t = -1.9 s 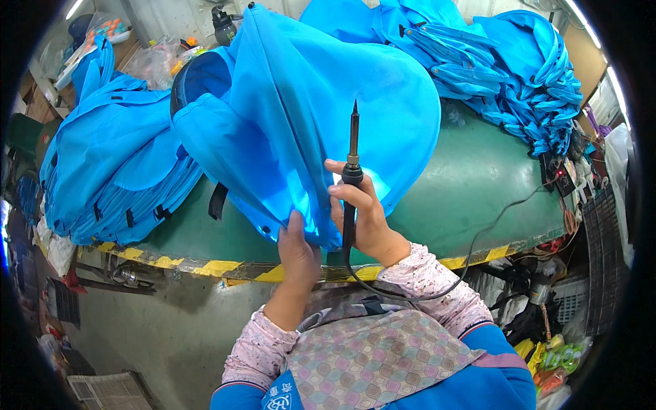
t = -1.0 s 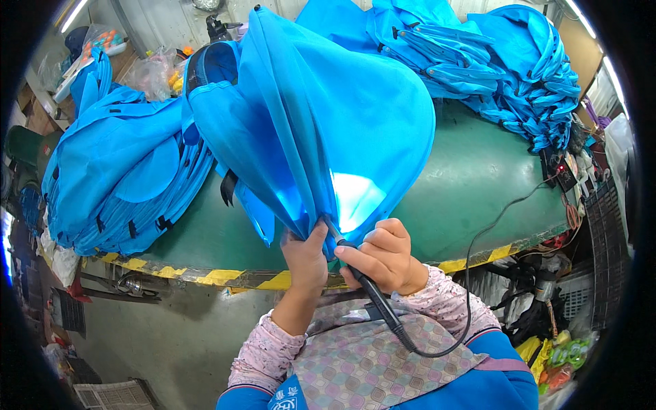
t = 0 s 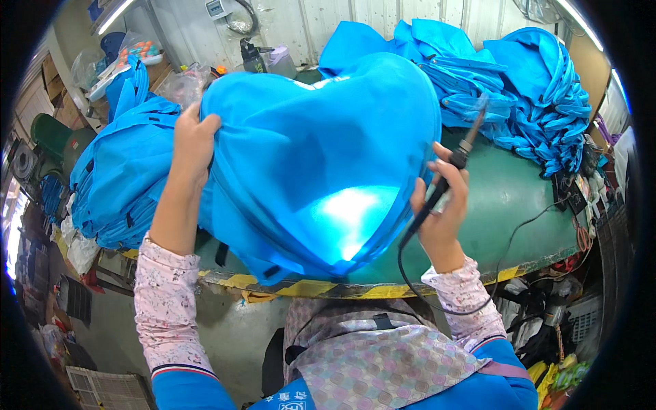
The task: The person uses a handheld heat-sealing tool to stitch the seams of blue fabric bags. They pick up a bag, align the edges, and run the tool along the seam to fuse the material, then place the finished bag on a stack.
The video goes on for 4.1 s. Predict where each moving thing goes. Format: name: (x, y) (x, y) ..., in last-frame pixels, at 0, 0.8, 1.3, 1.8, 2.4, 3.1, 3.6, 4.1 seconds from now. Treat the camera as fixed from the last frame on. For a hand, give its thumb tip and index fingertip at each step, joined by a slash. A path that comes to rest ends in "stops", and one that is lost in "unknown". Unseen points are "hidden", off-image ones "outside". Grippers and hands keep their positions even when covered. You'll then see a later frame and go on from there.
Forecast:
black soldering iron: (455, 164) (405, 139) (395, 271) (375, 272) (364, 277) (406, 251) (421, 161) (456, 175)
blue fabric bag with bear print: (318, 164) (301, 163) (329, 157) (334, 149) (353, 150) (357, 150) (369, 120) (421, 38)
left hand: (224, 112)/(221, 96) (315, 288)/(308, 264) (346, 234)/(336, 213) (347, 234)/(337, 216) (339, 236)/(336, 235) (343, 238)/(327, 230) (356, 248)/(342, 208) (410, 51)/(426, 29)
right hand: (418, 181)/(438, 162) (368, 158)/(390, 138) (387, 271)/(391, 256) (362, 265)/(365, 253) (356, 275)/(356, 262) (380, 247)/(384, 231) (378, 189)/(415, 158) (417, 192)/(445, 175)

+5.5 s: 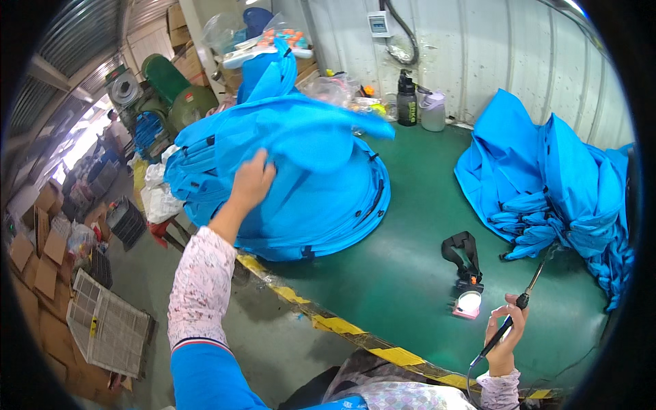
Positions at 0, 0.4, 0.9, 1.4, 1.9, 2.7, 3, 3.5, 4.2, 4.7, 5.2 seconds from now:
black soldering iron: (521, 303) (538, 303) (567, 283) (557, 281) (482, 376) (511, 303) (504, 315) (474, 373) (469, 376) (525, 345) (548, 285)
blue fabric bag with bear print: (282, 143) (374, 174) (442, 252) (461, 256) (452, 243) (463, 251) (472, 252) (469, 253) (471, 252) (467, 251) (480, 258)
left hand: (271, 164)/(265, 161) (302, 155)/(317, 160) (406, 343)/(402, 333) (465, 331)/(463, 312) (467, 324)/(464, 300) (447, 329)/(445, 304) (460, 328)/(456, 309) (459, 329)/(456, 313) (459, 330)/(456, 316) (449, 334)/(448, 317) (454, 257)/(444, 226)
right hand: (495, 321)/(511, 306) (515, 310)/(542, 284) (535, 275)/(568, 271) (526, 279)/(554, 276) (473, 369)/(487, 361) (475, 320)/(502, 306) (474, 323)/(496, 318) (463, 369)/(473, 360) (459, 373)/(467, 364) (512, 345)/(524, 333) (518, 291)/(541, 287)

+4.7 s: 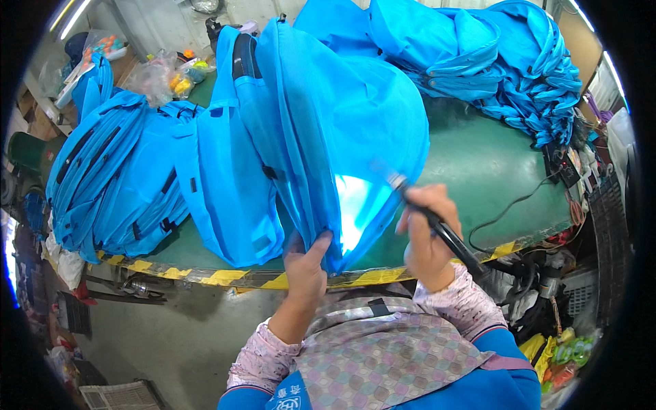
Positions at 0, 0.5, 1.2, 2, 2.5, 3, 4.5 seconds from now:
black soldering iron: (418, 207) (406, 128) outside (388, 56) (380, 270) (367, 271) (453, 149)
blue fabric bag with bear print: (302, 143) (303, 142) (293, 152) (305, 137) (305, 137) (311, 128) (338, 132)
left hand: (326, 235)/(317, 217) (247, 149)/(222, 126) (115, 37)/(110, 14) (345, 230)/(336, 211) (324, 225)/(309, 198) (327, 220)/(317, 204) (324, 221)/(304, 211)
right hand: (399, 213)/(406, 194) (371, 152)/(391, 131) (350, 79)/(341, 9) (342, 69)/(391, 25) (366, 275)/(368, 257) (353, 267)/(352, 259) (429, 164)/(447, 145)

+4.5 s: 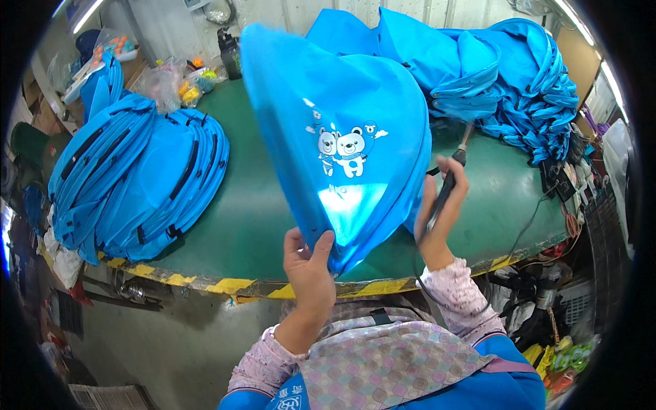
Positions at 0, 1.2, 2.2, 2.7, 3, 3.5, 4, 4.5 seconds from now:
black soldering iron: (454, 166) (468, 158) (395, 176) (408, 176) (422, 168) (397, 171) (444, 169) (302, 160)
blue fabric bag with bear print: (343, 149) (389, 51) stops
blue fabric bag with bear print: (104, 84) (104, 84) (104, 84) (104, 84) (145, 95) (158, 85) (177, 114) (260, 159)
blue fabric bag: (149, 179) (149, 179) (116, 156) (143, 154) (122, 146) stops
left hand: (333, 233)/(312, 223) (392, 117)/(401, 91) (128, 164)/(126, 133) (206, 120)/(197, 106) (137, 114)/(130, 87) (113, 60)/(97, 58) (105, 57)/(112, 73) (238, 143)/(249, 157)
right hand: (431, 180)/(448, 163) (442, 179)/(464, 158) (372, 210)/(384, 182) (384, 207)/(395, 180) (397, 196)/(411, 170) (377, 198)/(386, 174) (408, 196)/(433, 172) (274, 218)/(287, 174)

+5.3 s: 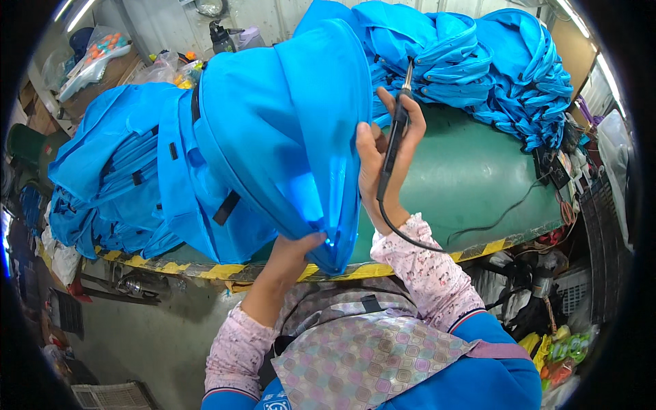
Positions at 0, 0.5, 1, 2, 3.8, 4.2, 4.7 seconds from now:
black soldering iron: (402, 111) (412, 231) (379, 255) (365, 173) (467, 96) (392, 103) (404, 157)
blue fabric bag with bear print: (277, 149) (289, 142) (293, 136) (299, 140) (300, 103) (300, 137) (310, 137)
left hand: (323, 234)/(316, 214) (339, 217)/(328, 193) (340, 214)/(329, 195) (330, 221)/(327, 209) (138, 1)/outside (311, 311)/(291, 285) (308, 211)/(306, 196)
right hand: (361, 126)/(403, 97) (388, 230)/(398, 209) (365, 247)/(370, 235) (343, 201)/(350, 179) (405, 116)/(459, 94) (352, 130)/(376, 105) (364, 176)/(380, 160)

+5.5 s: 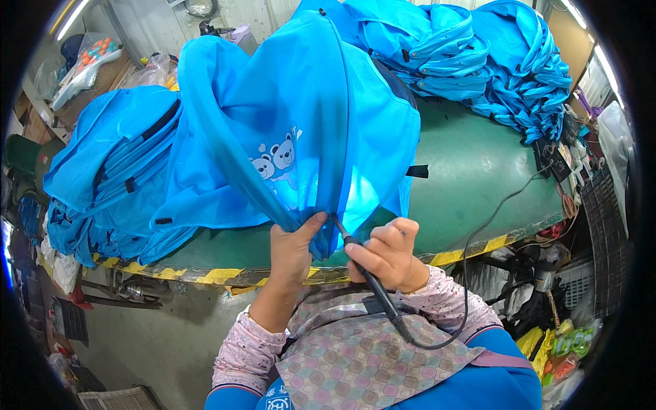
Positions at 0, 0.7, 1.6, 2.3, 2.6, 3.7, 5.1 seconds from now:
black soldering iron: (361, 260) (384, 181) (386, 229) (415, 107) (458, 135) (422, 160) (383, 98)
blue fabric bag with bear print: (308, 133) (326, 136) (343, 123) (343, 56) (413, 1) (378, 15) (378, 15)
blue fabric bag: (205, 179) (205, 179) (205, 179) (205, 179) (205, 179) (231, 160) (270, 143)
left hand: (321, 213)/(313, 200) (321, 227)/(310, 221) (328, 215)/(314, 210) (325, 192)/(311, 160) (383, 31)/(387, 3) (184, 233)/(174, 223) (326, 220)/(322, 200)
right hand: (347, 258)/(350, 245) (352, 206)/(366, 188) (359, 230)/(360, 216) (354, 141)/(403, 106) (420, 148)/(451, 135) (395, 185)/(413, 162) (338, 129)/(370, 100)

